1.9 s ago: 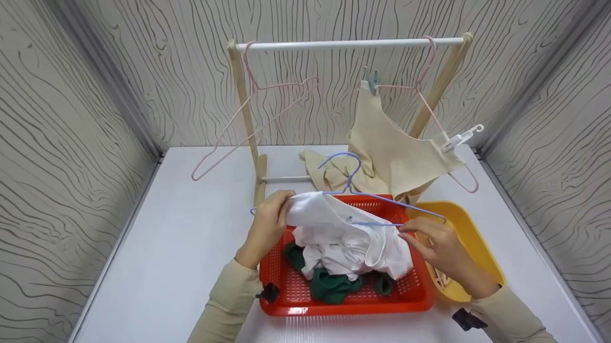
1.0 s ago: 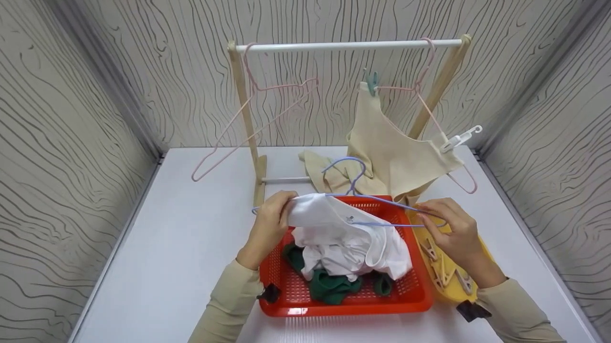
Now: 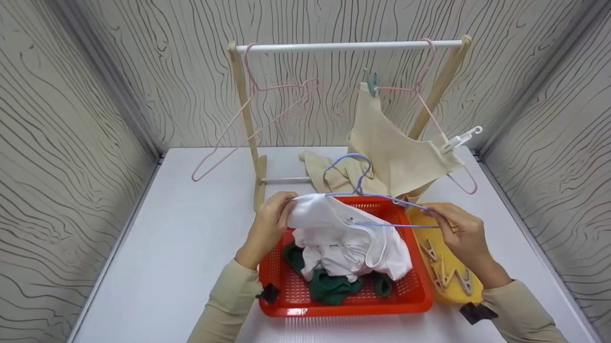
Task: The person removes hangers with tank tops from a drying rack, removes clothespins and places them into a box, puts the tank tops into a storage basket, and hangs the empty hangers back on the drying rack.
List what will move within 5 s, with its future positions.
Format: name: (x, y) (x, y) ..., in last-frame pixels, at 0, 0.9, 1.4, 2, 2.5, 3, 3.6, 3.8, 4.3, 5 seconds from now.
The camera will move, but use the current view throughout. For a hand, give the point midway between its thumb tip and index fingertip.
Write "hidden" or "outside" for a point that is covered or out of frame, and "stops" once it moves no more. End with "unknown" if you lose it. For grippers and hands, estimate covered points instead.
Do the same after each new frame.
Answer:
blue wire hanger: (361, 195) (382, 193) (391, 192) (395, 194) (401, 190) (400, 179) (395, 174) (388, 175) (370, 176) (357, 159)
left hand: (304, 209) (299, 206) (294, 207) (293, 217) (290, 222) (308, 238) (340, 238) (343, 254) (336, 265) (329, 254)
right hand: (433, 220) (459, 220) (468, 222) (469, 228) (474, 226) (466, 223) (459, 222) (453, 221) (439, 218) (429, 205)

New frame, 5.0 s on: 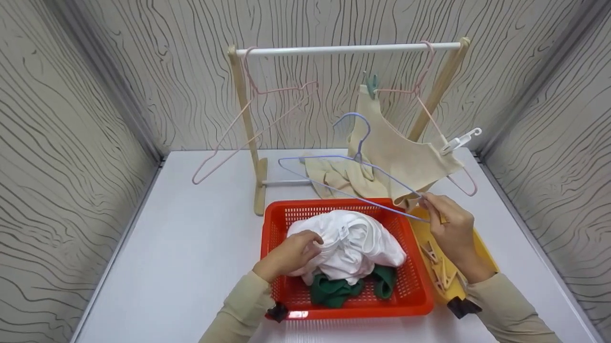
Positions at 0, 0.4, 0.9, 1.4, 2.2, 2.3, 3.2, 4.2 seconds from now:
blue wire hanger: (357, 161) (356, 145) (358, 126) (360, 102) (350, 90) (347, 92) stops
left hand: (329, 256) (325, 252) (322, 249) (322, 249) (322, 248) (322, 248) (326, 247) (329, 240)
right hand: (429, 207) (426, 193) (425, 178) (422, 160) (406, 145) (403, 146) (397, 166) (447, 169)

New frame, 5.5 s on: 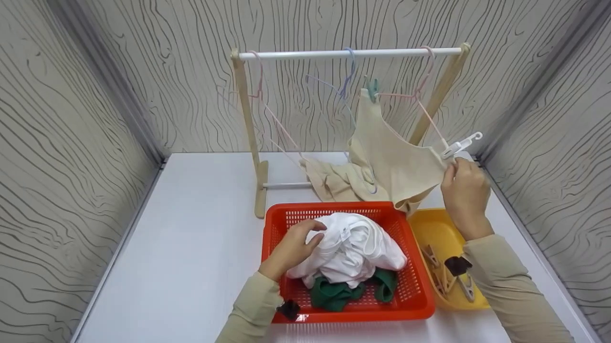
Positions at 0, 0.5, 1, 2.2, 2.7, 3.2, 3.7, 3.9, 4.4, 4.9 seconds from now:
pink wire hanger: (416, 97) (416, 97) (417, 97) (421, 90) (424, 91) (430, 93) (435, 97) (438, 101) (440, 109) (454, 123)
white clothespin: (460, 146) (459, 146) (459, 146) (462, 148) (461, 153) (463, 159) (463, 171) (464, 177) (467, 186) (479, 204)
teal clothespin: (372, 91) (373, 90) (372, 89) (368, 80) (366, 78) (368, 74) (370, 72) (372, 72) (374, 76) (385, 82)
left hand: (333, 241) (333, 241) (333, 240) (362, 235) (387, 222) (396, 210) (406, 204) (409, 201) (397, 197) (377, 194)
right hand: (461, 172) (460, 172) (459, 171) (458, 175) (453, 179) (454, 185) (452, 196) (452, 201) (454, 211) (465, 228)

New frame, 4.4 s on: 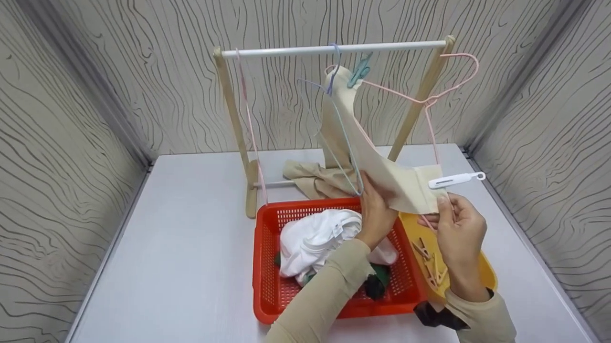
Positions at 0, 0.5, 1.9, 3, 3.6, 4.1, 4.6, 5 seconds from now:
beige tank top: (368, 162) (371, 167) (394, 179) (392, 171) (389, 177) (384, 187) (376, 196) (372, 201)
pink wire hanger: (427, 103) (440, 117) (484, 118) (493, 118) (474, 125) (454, 131) (431, 139) (418, 138)
white clothespin: (454, 179) (467, 196) (508, 215) (511, 208) (499, 208) (485, 208) (468, 209) (457, 207)
teal clothespin: (360, 71) (371, 78) (399, 67) (417, 69) (403, 87) (384, 97) (364, 107) (349, 105)
left hand: (388, 192) (368, 189) (372, 193) (364, 176) (370, 177) (366, 176) (362, 172) (358, 168)
right hand: (443, 204) (455, 220) (490, 235) (493, 227) (485, 230) (475, 232) (460, 233) (452, 232)

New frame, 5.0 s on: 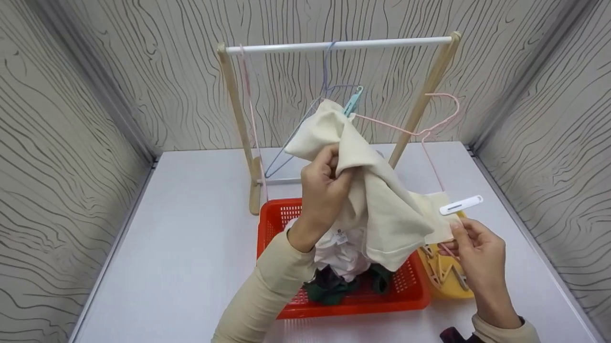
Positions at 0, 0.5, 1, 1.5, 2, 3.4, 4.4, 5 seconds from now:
beige tank top: (375, 198) (363, 215) (359, 229) (364, 248) (368, 260) (361, 268) (354, 266) (354, 266)
pink wire hanger: (422, 135) (408, 144) (395, 158) (394, 166) (382, 180) (348, 206) (357, 201) (356, 203)
white clothespin: (461, 205) (452, 209) (446, 215) (448, 221) (442, 224) (415, 228) (424, 227) (425, 224)
teal clothespin: (353, 102) (342, 118) (332, 145) (326, 155) (307, 180) (283, 217) (288, 209) (284, 214)
left hand: (361, 165) (355, 183) (345, 219) (345, 242) (353, 265) (350, 284) (286, 228) (292, 230)
right hand: (456, 230) (451, 233) (448, 240) (451, 247) (448, 253) (425, 256) (432, 254) (434, 250)

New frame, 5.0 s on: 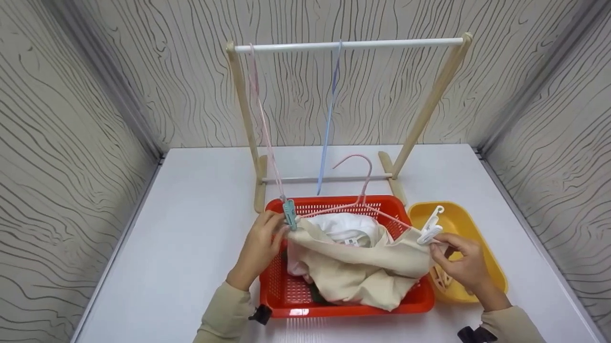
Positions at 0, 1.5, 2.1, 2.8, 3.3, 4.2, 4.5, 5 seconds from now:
pink wire hanger: (362, 204) (390, 196) (366, 200) (352, 200) stops
white clothespin: (431, 227) (455, 228) (430, 218) (416, 210) (420, 213) (424, 219) (425, 219) (431, 217)
teal clothespin: (289, 213) (316, 199) (290, 209) (275, 212) (279, 215) stops
left hand: (296, 230) (322, 215) (296, 224) (279, 225) (285, 228) stops
right hand: (440, 253) (461, 254) (436, 240) (425, 224) (427, 222) (430, 231) (431, 229) (439, 226)

